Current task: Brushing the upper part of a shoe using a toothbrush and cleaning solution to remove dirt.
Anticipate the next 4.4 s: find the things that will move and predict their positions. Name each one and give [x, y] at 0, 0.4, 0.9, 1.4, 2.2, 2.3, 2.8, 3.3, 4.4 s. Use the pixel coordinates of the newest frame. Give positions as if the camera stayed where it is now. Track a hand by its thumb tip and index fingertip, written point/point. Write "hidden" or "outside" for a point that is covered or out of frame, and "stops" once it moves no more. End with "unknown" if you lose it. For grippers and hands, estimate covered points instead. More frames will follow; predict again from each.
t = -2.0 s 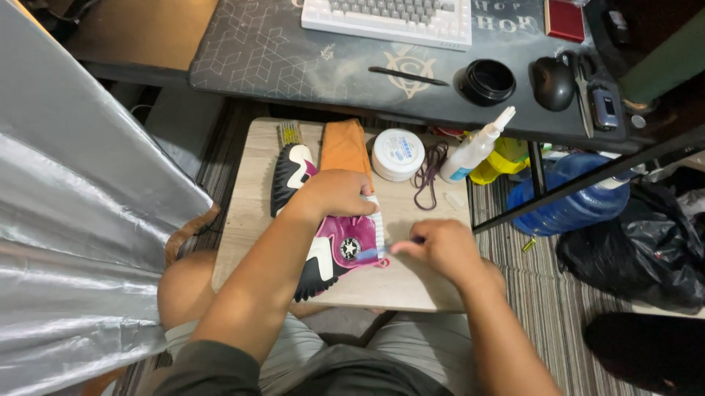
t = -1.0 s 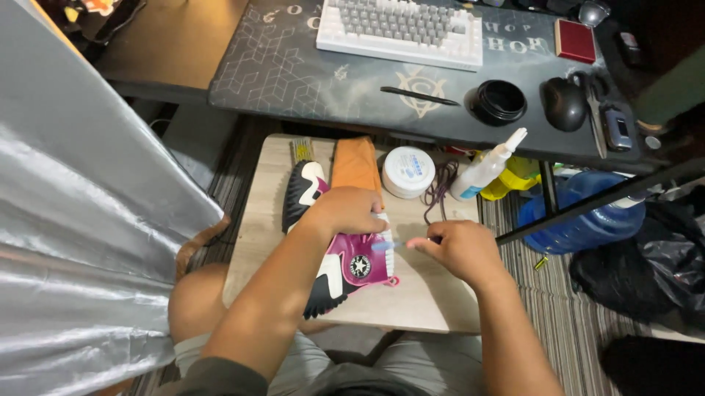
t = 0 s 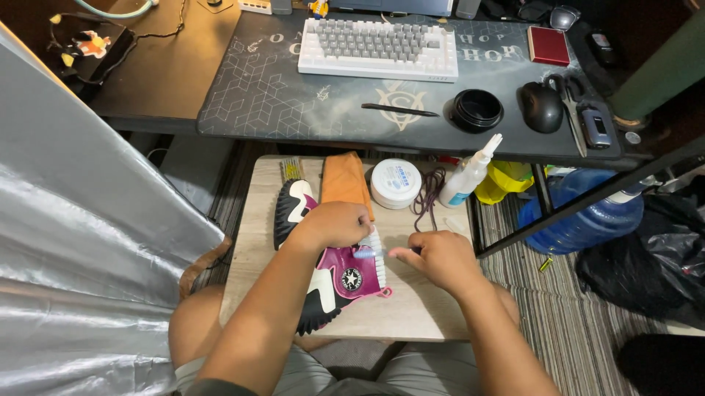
blue and purple toothbrush: [388, 253] [388, 255] [392, 244] [394, 244] [384, 260] [388, 251] [379, 275] [390, 256] [393, 281]
right hand: [394, 255]/[414, 258] [395, 255]/[414, 260] [396, 249]/[416, 258] [398, 247]/[420, 256] [393, 261]/[417, 265] [394, 259]/[417, 263] [387, 272]/[414, 273] [394, 262]/[420, 266] [395, 285]/[416, 280]

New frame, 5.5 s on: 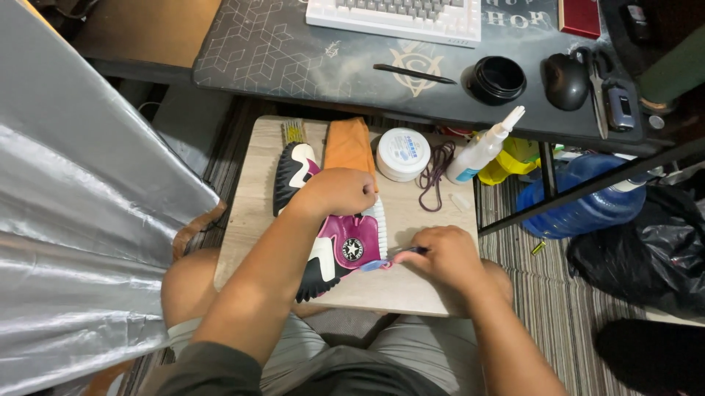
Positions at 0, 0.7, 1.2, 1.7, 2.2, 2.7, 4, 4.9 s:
blue and purple toothbrush: [394, 256] [384, 257] [397, 252] [401, 249] [396, 252] [386, 259] [393, 235] [394, 254]
right hand: [394, 262]/[417, 256] [388, 259]/[410, 255] [397, 258]/[419, 252] [401, 255]/[424, 249] [396, 257]/[419, 251] [390, 263]/[413, 256] [396, 244]/[420, 241] [400, 256]/[422, 251]

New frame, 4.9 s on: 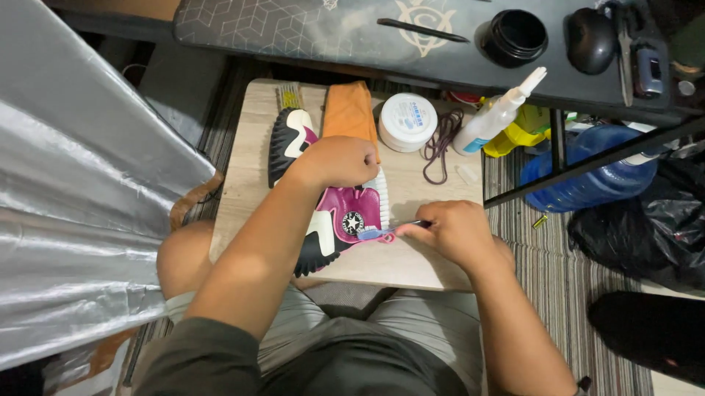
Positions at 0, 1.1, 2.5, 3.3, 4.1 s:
blue and purple toothbrush: [395, 229] [404, 226] [389, 206] [401, 193] [390, 212]
right hand: [402, 231]/[425, 226] [406, 232]/[428, 227] [396, 206]/[422, 208] [405, 201]/[432, 204] [399, 211]/[422, 214]

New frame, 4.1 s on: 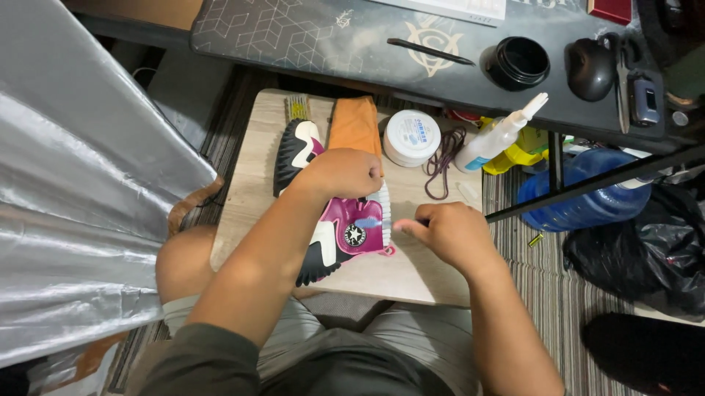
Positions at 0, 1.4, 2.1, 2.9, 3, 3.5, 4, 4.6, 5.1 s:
blue and purple toothbrush: [392, 223] [401, 214] [391, 219] [390, 219] [399, 207] [390, 225] [402, 221] stops

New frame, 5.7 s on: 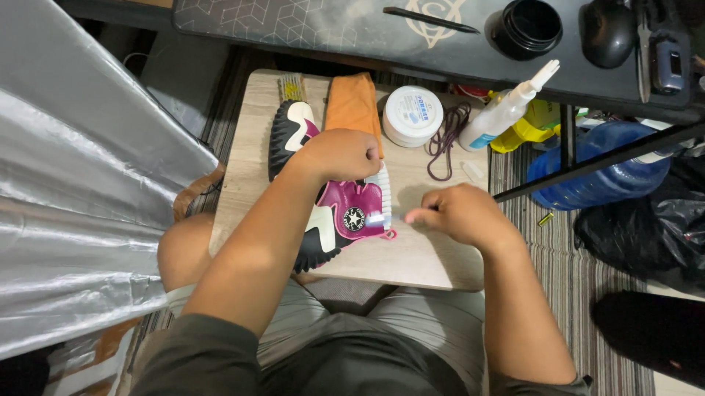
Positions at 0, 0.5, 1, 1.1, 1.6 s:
blue and purple toothbrush: [403, 216] [402, 225] [411, 205] [405, 223] [402, 196]
right hand: [407, 219]/[428, 224] [403, 227]/[425, 227] [407, 214]/[428, 214] [405, 221]/[426, 220] [402, 204]/[431, 213]

